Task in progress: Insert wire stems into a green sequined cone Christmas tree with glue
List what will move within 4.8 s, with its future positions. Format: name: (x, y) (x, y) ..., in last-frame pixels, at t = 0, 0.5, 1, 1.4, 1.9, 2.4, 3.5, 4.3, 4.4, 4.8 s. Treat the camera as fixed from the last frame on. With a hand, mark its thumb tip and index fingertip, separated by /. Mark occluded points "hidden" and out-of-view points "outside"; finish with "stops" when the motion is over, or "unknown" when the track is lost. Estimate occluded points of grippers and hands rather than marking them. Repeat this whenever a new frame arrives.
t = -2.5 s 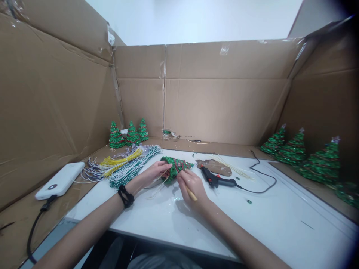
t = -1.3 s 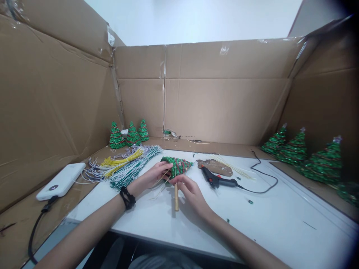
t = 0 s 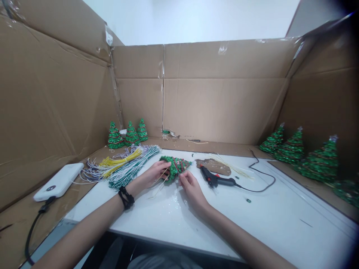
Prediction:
thin pale wire stem: (177, 168) (182, 173) (180, 171) (179, 170) (178, 168) (180, 171) stops

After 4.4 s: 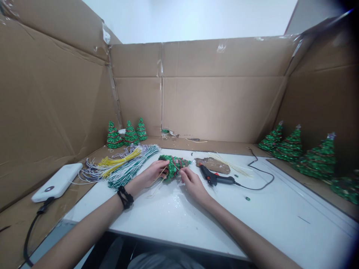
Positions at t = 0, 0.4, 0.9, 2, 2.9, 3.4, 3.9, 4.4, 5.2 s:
thin pale wire stem: (177, 168) (179, 170) (179, 170) (177, 168) (178, 169) (179, 169) (187, 165) (185, 169) (177, 168)
right hand: (181, 172)/(180, 176) (179, 175)/(183, 176) (180, 174)/(183, 175) (181, 172)/(179, 178) (179, 174)/(183, 177) (181, 173)/(183, 176) (183, 169)/(185, 173) (185, 167)/(184, 170) (183, 170)/(182, 172)

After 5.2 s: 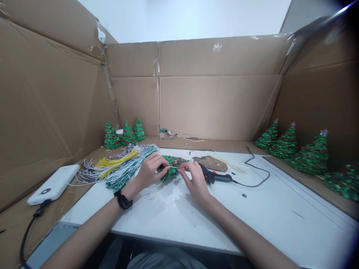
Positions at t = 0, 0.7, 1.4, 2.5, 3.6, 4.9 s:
wooden-handled awl: hidden hidden (204, 174) (208, 179) stops
left hand: (168, 167)/(168, 167) (166, 163)/(164, 169) (171, 170)/(172, 173) (172, 171)/(174, 173) stops
right hand: (180, 169)/(180, 171) (184, 165)/(182, 169) (179, 171)/(177, 175) (179, 172)/(183, 180) stops

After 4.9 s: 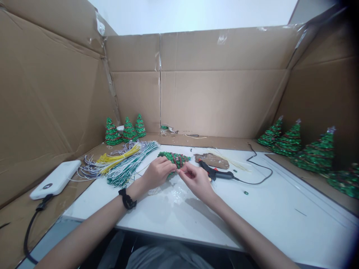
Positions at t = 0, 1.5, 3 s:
wooden-handled awl: (209, 179) (241, 200) hidden
thin pale wire stem: (177, 170) (189, 207) (224, 184)
left hand: (174, 169)/(175, 172) (180, 209)/(173, 212) (185, 153)/(183, 162)
right hand: (179, 170)/(185, 179) (200, 209)/(195, 208) (229, 182)/(234, 195)

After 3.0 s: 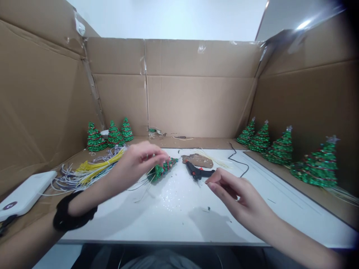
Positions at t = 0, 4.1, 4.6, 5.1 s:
right hand: (209, 181)/(214, 193) (200, 164)/(199, 168) (200, 164)/(197, 168) (197, 146)/(193, 150)

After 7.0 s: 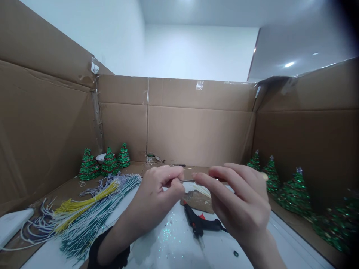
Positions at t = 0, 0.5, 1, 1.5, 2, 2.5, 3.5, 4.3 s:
wooden-handled awl: (261, 177) (270, 181) (235, 180) hidden hidden hidden hidden hidden
thin pale wire stem: (188, 180) (187, 187) (193, 181) (191, 181) stops
left hand: (177, 179)/(172, 193) (178, 184)/(169, 197) (185, 175)/(182, 193) (186, 178)/(185, 193) (184, 176)/(185, 191) (183, 177)/(186, 191) (184, 177)/(187, 185) (184, 179)/(185, 187)
right hand: (214, 176)/(196, 180) (214, 184)/(198, 185) (217, 177)/(203, 179) (194, 183)/(201, 200) (191, 180)/(202, 197) (191, 180)/(202, 197) (190, 182)/(198, 198) (189, 183)/(203, 200)

